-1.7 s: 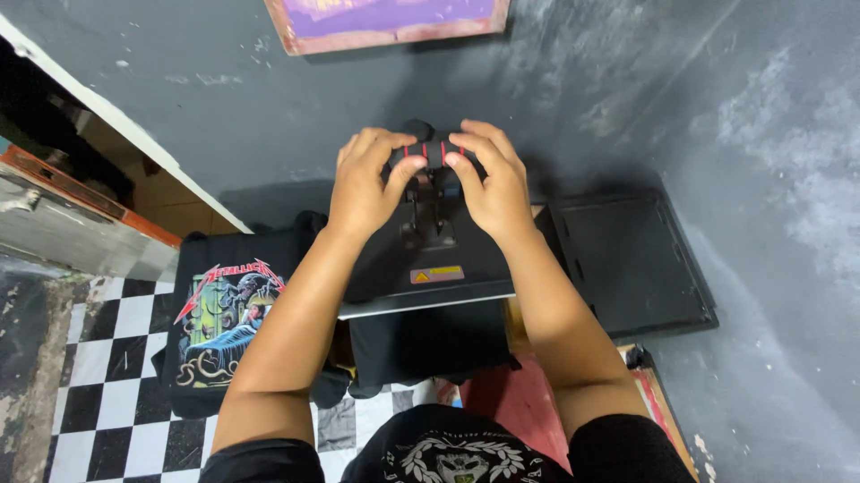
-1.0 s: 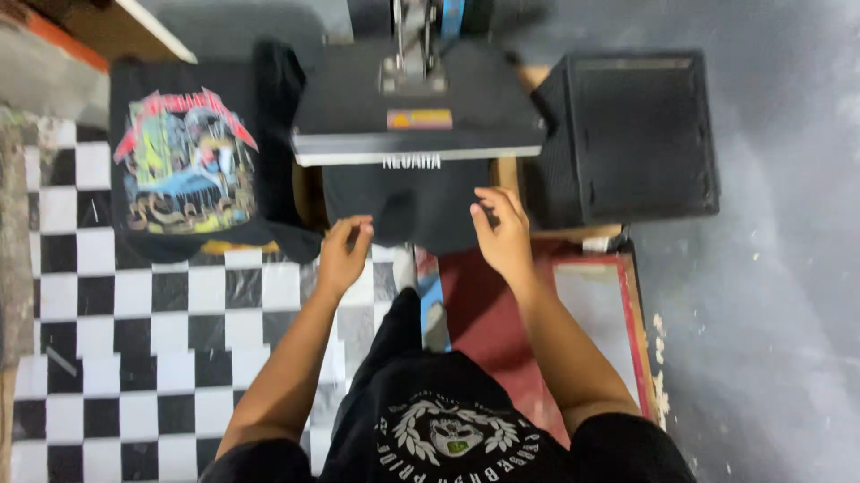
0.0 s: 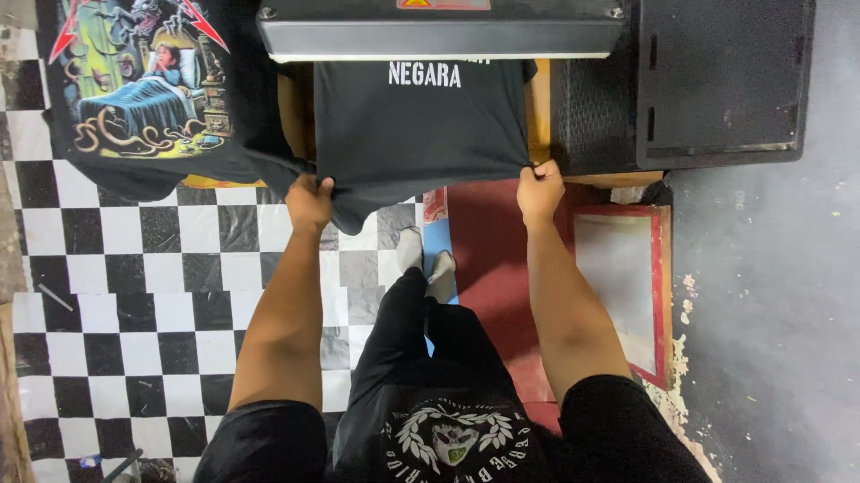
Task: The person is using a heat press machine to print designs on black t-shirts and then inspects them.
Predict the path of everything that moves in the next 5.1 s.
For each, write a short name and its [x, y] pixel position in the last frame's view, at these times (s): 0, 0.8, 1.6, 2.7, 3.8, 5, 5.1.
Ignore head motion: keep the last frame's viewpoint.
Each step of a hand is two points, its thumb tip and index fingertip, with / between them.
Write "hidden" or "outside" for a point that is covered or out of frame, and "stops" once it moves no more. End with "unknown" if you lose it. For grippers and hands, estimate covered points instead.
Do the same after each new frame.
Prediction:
black KABAR BURUK t-shirt: [422, 131] [430, 181] [425, 244] [418, 362] [445, 285] [477, 278] [485, 276]
left hand: [336, 183]/[318, 184] [353, 195]/[356, 177] [362, 196]/[348, 172] [368, 244]/[362, 233] [326, 208]/[318, 209] [342, 211]/[322, 216] [352, 207]/[336, 212]
right hand: [530, 167]/[534, 173] [523, 201]/[517, 200] [442, 248]/[438, 218] [471, 291]/[477, 264] [543, 243]/[570, 243] [629, 248]/[637, 244] [633, 255]/[644, 250]

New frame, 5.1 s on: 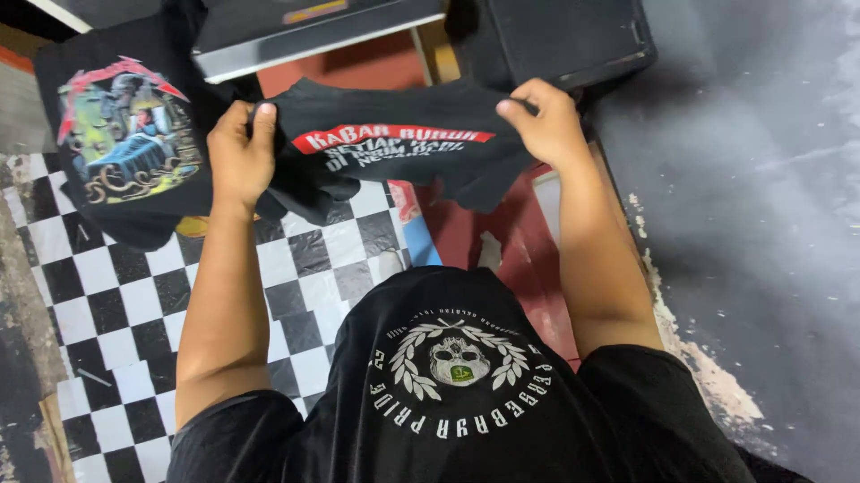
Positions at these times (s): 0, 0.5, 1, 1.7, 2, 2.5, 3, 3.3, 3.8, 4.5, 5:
black KABAR BURUK t-shirt: [392, 142] [469, 115] [572, 73] outside outside outside [134, 72] stops
black Metallica t-shirt: [128, 134] [128, 134] [128, 134] [128, 134] [128, 134] [128, 134] [128, 134] [128, 134] [128, 134] [21, 177] [16, 183]
left hand: [270, 106]/[264, 122] [340, 103]/[336, 99] [417, 110]/[410, 110] outside [484, 96]/[455, 66] [489, 138]/[459, 105] [411, 197]/[394, 176] [301, 212]/[293, 200] [185, 263]/[187, 259] [85, 253]/[51, 244] [81, 255]/[63, 254]
right hand: [510, 101]/[518, 95] [570, 83]/[574, 73] [659, 51]/[656, 47] outside [533, 64]/[549, 32] [519, 105]/[531, 80] [435, 168]/[438, 140] [340, 189]/[335, 171] [219, 221]/[217, 206] [188, 218]/[190, 215] [173, 205]/[171, 200]

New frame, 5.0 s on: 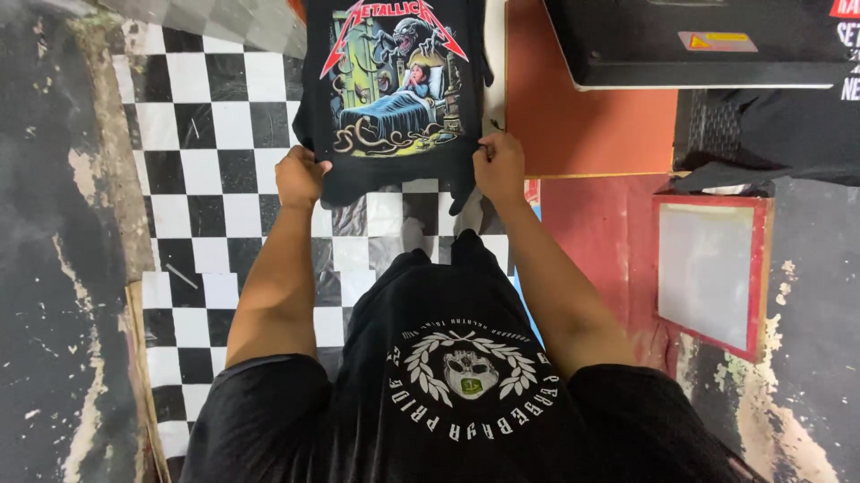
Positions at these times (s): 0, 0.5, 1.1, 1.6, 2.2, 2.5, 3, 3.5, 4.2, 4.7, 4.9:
black Metallica t-shirt: [396, 87] [393, 72] [439, 28] [418, 11] [420, 63] [417, 61] [413, 60] [418, 80] [417, 85] [396, 56] [385, 8]
pile of black t-shirts: [396, 97] [396, 97] [396, 97] [396, 97] [396, 97] [396, 97] [396, 97] [421, 71] [421, 93] [403, 107] [397, 87]
left hand: [326, 165]/[309, 158] [311, 104]/[304, 101] [406, 138]/[405, 125] outside [362, 140]/[350, 130] [317, 110]/[311, 108] [333, 112]/[290, 108] [332, 139]/[346, 153] [333, 129]/[334, 125] [283, 62]/[260, 21] [245, 11]/outside
right hand: [482, 147]/[483, 141] [481, 141]/[485, 137] [446, 85]/[441, 77] [432, 104]/[428, 74] [477, 159]/[498, 121] [483, 151]/[495, 144] [489, 147]/[498, 143] [499, 148]/[484, 145] [514, 137]/[514, 127] [522, 72]/[539, 33] [562, 24]/outside

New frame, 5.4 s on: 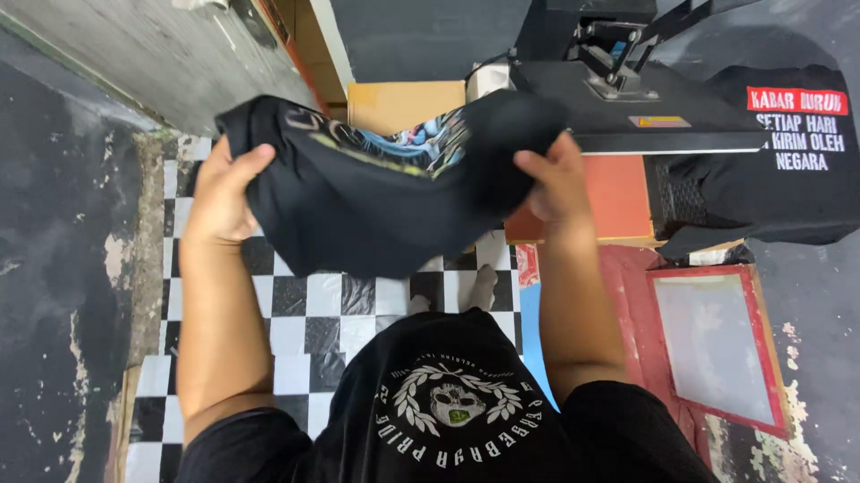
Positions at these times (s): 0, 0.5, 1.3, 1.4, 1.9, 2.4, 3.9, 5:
pile of black t-shirts: [390, 185] [410, 124] [425, 154] stops
dark FOREVER GREEN t-shirt: hidden [410, 149] [411, 145] [404, 139] [406, 151] [405, 160] [429, 163] [408, 171]
left hand: [267, 150]/[266, 122] [322, 100]/[341, 111] [381, 212]/[372, 184] [377, 208]/[363, 185] [373, 223]/[358, 200] [355, 229]/[347, 230] [348, 166]/[360, 184] [371, 213]/[366, 204]
right hand: [514, 157]/[523, 122] [510, 80]/[505, 90] [468, 206]/[475, 187] [455, 186]/[470, 168] [465, 128]/[494, 109] [446, 217]/[457, 195] [408, 206]/[415, 200] [422, 217]/[413, 187]

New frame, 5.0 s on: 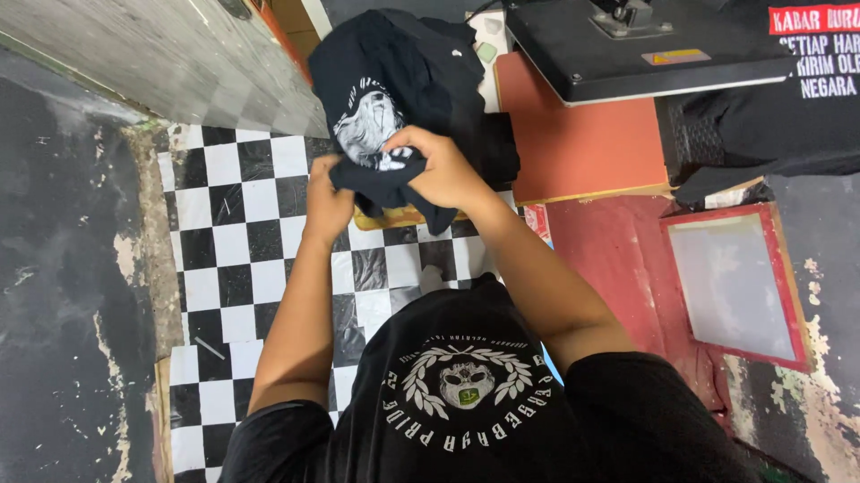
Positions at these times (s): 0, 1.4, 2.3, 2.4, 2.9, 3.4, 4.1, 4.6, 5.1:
dark FOREVER GREEN t-shirt: [387, 127] [753, 233] [753, 260] [750, 264] [802, 249] [824, 207] [800, 205] [791, 192] [773, 195]
left hand: [359, 179]/[353, 169] [770, 194]/[760, 160] [745, 255]/[731, 182] [738, 244]/[727, 203] [772, 234]/[792, 194] [814, 198]/[794, 181] [751, 179]/[743, 170] [737, 171]/[719, 168] [707, 164]/[699, 162]
right hand: [405, 173]/[390, 142] [763, 257]/[775, 182] [776, 232]/[766, 209] [771, 233]/[760, 219] [825, 218]/[839, 202] outside/[858, 158] [846, 186]/[859, 165] [856, 158]/outside outside

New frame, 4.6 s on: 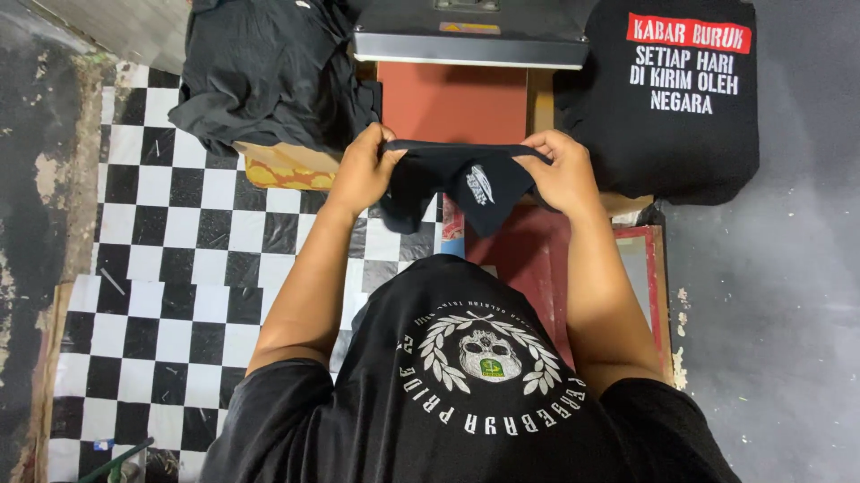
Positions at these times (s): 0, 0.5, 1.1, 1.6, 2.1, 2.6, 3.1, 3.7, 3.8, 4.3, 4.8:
dark FOREVER GREEN t-shirt: [460, 181] [446, 181] [462, 176] [452, 164] [460, 158] [453, 170] [435, 164] [428, 156] [408, 153] stops
left hand: [404, 150]/[391, 145] [385, 141]/[381, 138] [397, 135]/[395, 133] [386, 132]/[379, 126] [392, 129]/[380, 131] [435, 142]/[431, 139] [362, 161]/[368, 148] [380, 107]/[381, 103] [353, 95]/[356, 99] [329, 88]/[320, 94] [405, 137]/[386, 79]
right hand: [518, 159]/[522, 150] [516, 153]/[520, 149] [535, 148]/[536, 141] [527, 127]/[535, 119] [529, 135]/[536, 136] [472, 163]/[489, 104] [483, 124]/[487, 118] [457, 168]/[466, 149] [460, 168]/[478, 157] [453, 150]/[465, 135] [432, 145]/[437, 135]

